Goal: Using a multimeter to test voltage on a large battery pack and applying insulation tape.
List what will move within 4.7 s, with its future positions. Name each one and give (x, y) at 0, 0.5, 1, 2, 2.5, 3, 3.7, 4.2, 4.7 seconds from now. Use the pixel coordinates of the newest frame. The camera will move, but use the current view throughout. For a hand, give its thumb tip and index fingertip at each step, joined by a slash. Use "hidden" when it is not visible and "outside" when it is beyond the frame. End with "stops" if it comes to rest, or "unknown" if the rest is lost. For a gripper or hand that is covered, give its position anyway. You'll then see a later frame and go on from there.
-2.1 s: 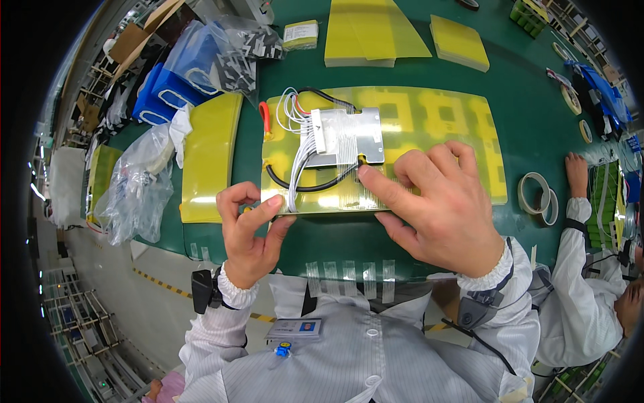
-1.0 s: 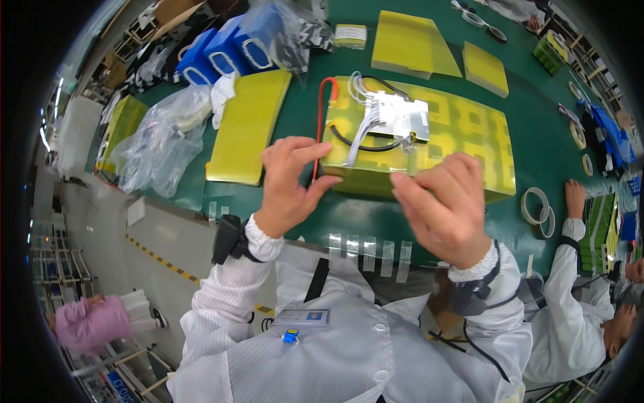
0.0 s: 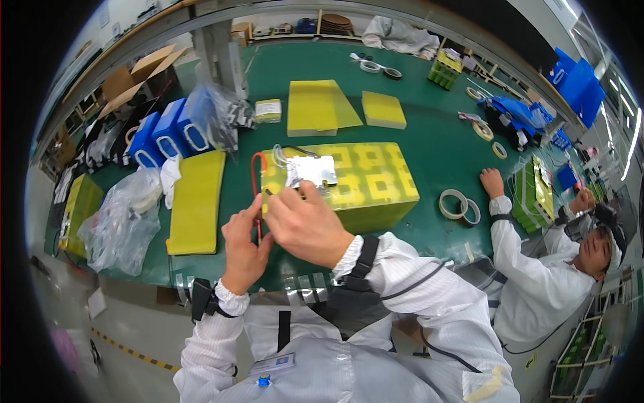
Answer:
left hand: (270, 237)/(259, 198) (289, 228)/(277, 189) (283, 230)/(272, 192) (263, 227)/(264, 217) (260, 232)/(258, 220) (261, 231)/(258, 218) (264, 235)/(262, 217) (265, 236)/(264, 212) (264, 235)/(263, 211)
right hand: (279, 225)/(280, 217) (294, 222)/(292, 210) (292, 216)/(290, 210) (394, 195)/(401, 183) (396, 212)/(403, 198) stops

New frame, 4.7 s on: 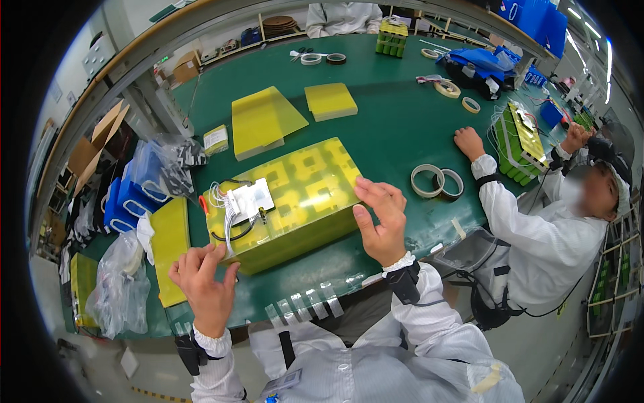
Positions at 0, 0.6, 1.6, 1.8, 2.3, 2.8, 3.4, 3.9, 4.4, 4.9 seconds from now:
left hand: (231, 270)/(220, 249) (235, 266)/(224, 245) (133, 303)/(115, 285) (87, 326)/(85, 317) (214, 354)/(210, 339) (287, 349)/(278, 332) (284, 335)/(277, 325) (288, 332)/(282, 323) (280, 332)/(276, 325) (280, 337)/(271, 322)
right hand: (355, 208)/(357, 192) (359, 207)/(361, 188) (397, 180)/(393, 163) (386, 180)/(381, 165) (378, 232)/(377, 216) (310, 337)/(300, 334) (316, 323)/(305, 318) (317, 317)/(306, 311) (311, 319)/(304, 314) (296, 309)/(294, 304)

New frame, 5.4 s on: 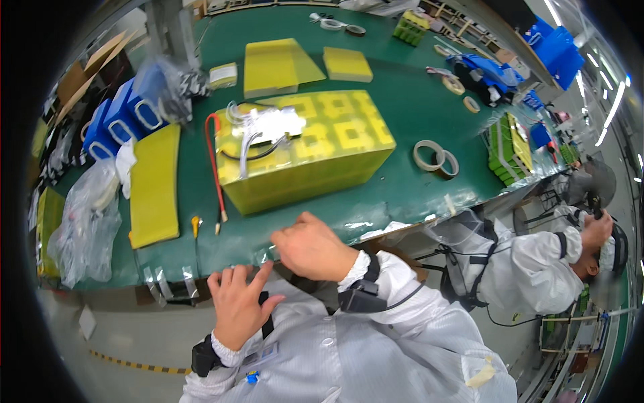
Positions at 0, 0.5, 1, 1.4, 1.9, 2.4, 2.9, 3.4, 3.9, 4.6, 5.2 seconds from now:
clear fiber tape strip: (273, 253) (277, 251) (275, 245) (349, 224) (444, 196) (462, 78) hidden hidden hidden hidden (355, 288)
left hand: (280, 297)/(268, 262) (293, 300)/(278, 259) (286, 302)/(275, 263) (281, 305)/(261, 261) (260, 300)/(259, 262) (253, 305)/(240, 261) (68, 299)/(48, 282) unknown
right hand: (285, 251)/(289, 246) (290, 241)/(290, 237) (285, 236)/(286, 231) (275, 245)/(273, 229) (456, 200)/(454, 191) (466, 80)/(476, 70) (318, 301)/(296, 290) (345, 304)/(366, 279) (354, 315)/(371, 294) (357, 304)/(363, 289) (360, 302)/(359, 280)

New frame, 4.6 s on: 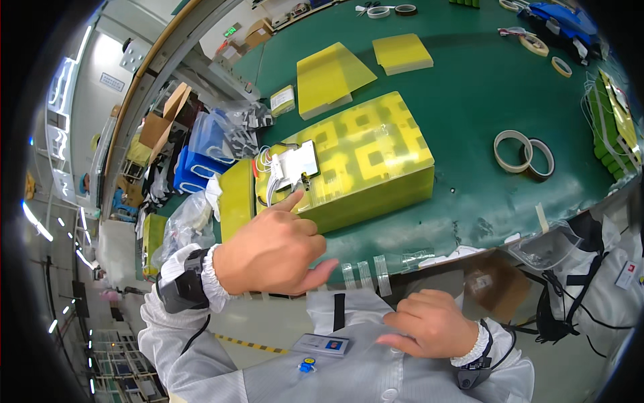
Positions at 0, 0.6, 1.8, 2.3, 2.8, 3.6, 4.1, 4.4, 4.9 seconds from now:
clear fiber tape strip: hidden (376, 328) (406, 325) (348, 305) (351, 324) (375, 320) (431, 260) (433, 279) (416, 252)
left hand: (325, 268)/(297, 261) (368, 272)/(331, 264) (366, 324)/(361, 314) (320, 303)/(337, 306) (327, 309)/(341, 321) (344, 309)/(339, 309) (395, 261)/(389, 265) (407, 258)/(402, 274) (391, 248)/(382, 243)
right hand: (382, 340)/(393, 326) (387, 338)/(394, 315) (417, 317)/(431, 300) (362, 305)/(370, 297) (358, 325)/(375, 304) (404, 318)/(432, 296) (459, 265)/(471, 262) (453, 281)/(465, 279) (446, 273)/(470, 266)

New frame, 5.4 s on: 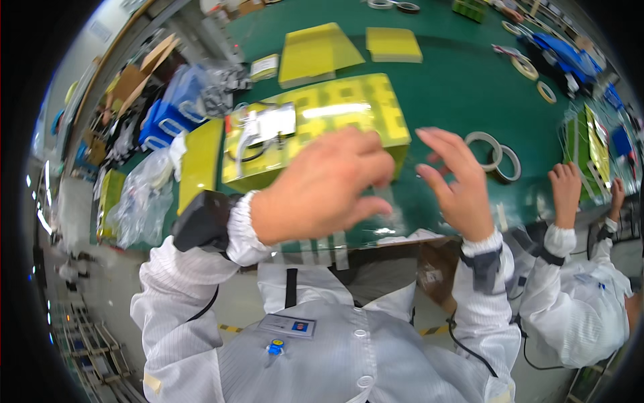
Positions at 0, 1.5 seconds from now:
clear fiber tape strip: (387, 205) (386, 133)
left hand: (378, 209)/(372, 185) (380, 154)/(383, 127)
right hand: (420, 171)/(418, 136) (398, 153)/(392, 130)

